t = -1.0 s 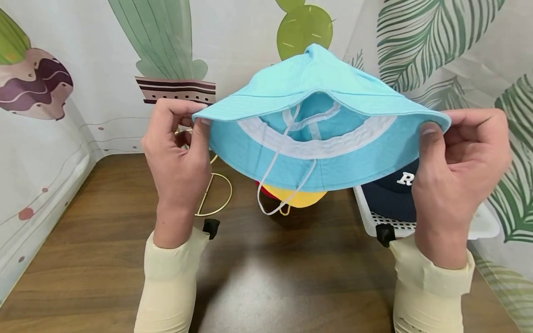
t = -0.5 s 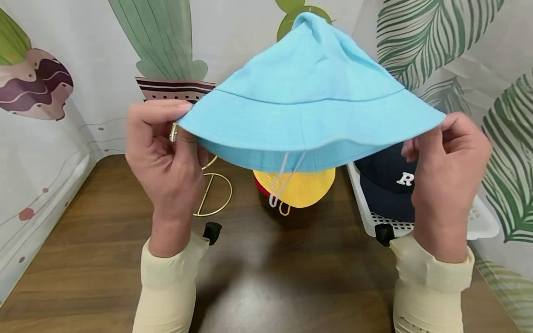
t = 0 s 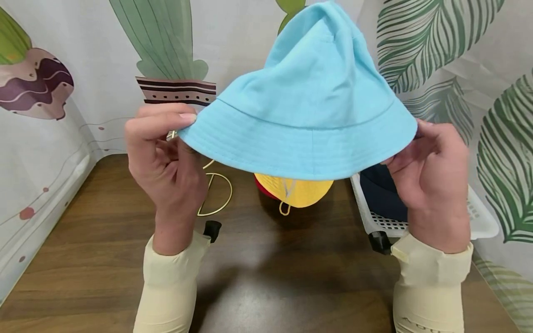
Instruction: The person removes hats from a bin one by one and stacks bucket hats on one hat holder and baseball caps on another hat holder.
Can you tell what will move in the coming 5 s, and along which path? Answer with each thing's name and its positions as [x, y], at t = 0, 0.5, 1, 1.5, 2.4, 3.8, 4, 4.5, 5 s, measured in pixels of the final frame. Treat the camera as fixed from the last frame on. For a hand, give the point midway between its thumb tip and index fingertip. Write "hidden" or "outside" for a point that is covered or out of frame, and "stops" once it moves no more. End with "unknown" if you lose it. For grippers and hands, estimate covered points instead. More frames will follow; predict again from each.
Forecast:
light blue bucket hat: [310, 100] [310, 102] [314, 100] [311, 102] [302, 114] [299, 131] [299, 134] [297, 137] [296, 139]
left hand: [179, 118] [181, 116] [204, 121] [210, 109] [231, 113] [250, 131] [250, 132] [249, 134] [248, 138]

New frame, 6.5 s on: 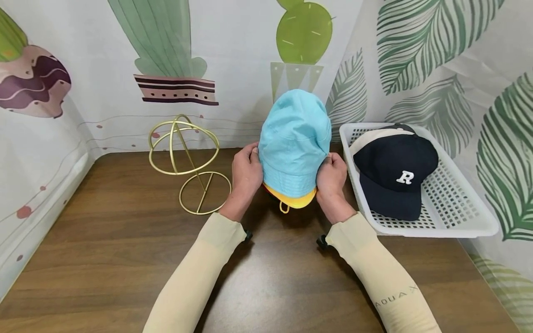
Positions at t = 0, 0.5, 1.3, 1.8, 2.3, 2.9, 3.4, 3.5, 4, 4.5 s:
left hand: [254, 145] [256, 148] [252, 148] [252, 148] [253, 141] [255, 135] [257, 131] [258, 131] [269, 137] [298, 157]
right hand: [318, 159] [318, 160] [320, 159] [321, 159] [326, 149] [332, 142] [342, 134] [343, 132] [352, 123] [371, 115]

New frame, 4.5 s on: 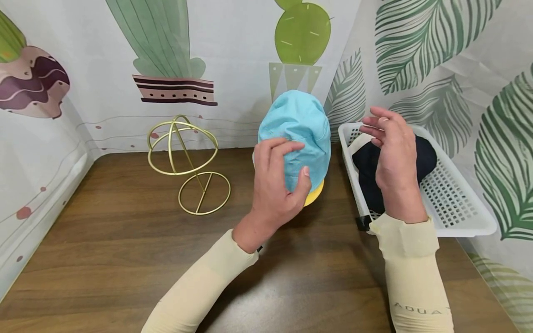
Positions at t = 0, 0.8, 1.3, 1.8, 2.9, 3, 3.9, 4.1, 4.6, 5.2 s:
navy baseball cap with white R: [421, 162] [421, 162] [421, 162] [421, 162] [421, 162] [421, 162] [393, 171] [393, 172] [394, 176] [395, 178]
left hand: [297, 157] [347, 206] [358, 221] [367, 218] stops
right hand: [370, 115] [412, 102] [418, 115] [416, 128] [406, 124] [405, 123] [404, 127] [403, 133] [406, 139] [406, 140]

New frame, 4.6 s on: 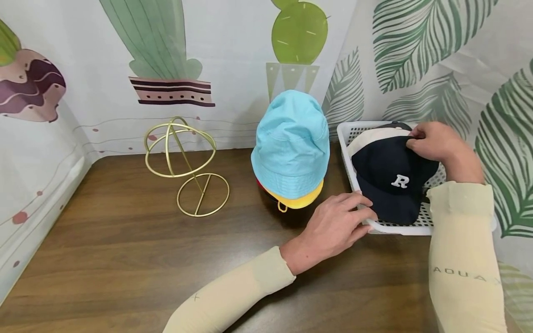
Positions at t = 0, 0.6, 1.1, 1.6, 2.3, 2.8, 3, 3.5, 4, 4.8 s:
navy baseball cap with white R: [393, 176] [394, 177] [394, 177] [393, 172] [401, 151] [403, 146] [402, 145] [401, 145] [407, 146] [409, 156]
left hand: [365, 221] [365, 222] [365, 221] [365, 222] [364, 222] [365, 223] [365, 223] [359, 220] [348, 207] [339, 195]
right hand: [405, 138] [405, 138] [404, 137] [408, 134] [429, 120] [442, 113] [443, 112] [446, 111] [461, 111] [476, 128]

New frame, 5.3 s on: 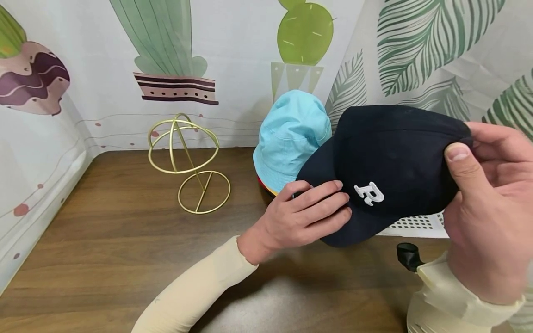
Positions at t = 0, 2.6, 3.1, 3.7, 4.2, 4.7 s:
navy baseball cap with white R: [387, 169] [362, 123] [348, 120] [338, 117] [336, 110] [332, 106]
left hand: [336, 205] [284, 164] [274, 155] [261, 150] [252, 144] [250, 148]

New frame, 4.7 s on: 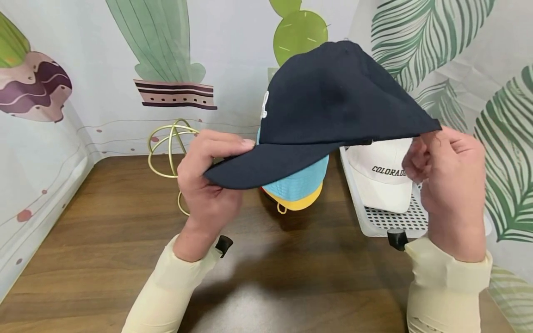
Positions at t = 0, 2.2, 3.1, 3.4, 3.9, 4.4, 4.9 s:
navy baseball cap with white R: [325, 109] [357, 167] [321, 189] [316, 190] [284, 187] [239, 179] [203, 166]
right hand: [413, 143] [428, 124] [386, 140] [375, 141] [338, 141] [295, 129] [256, 124]

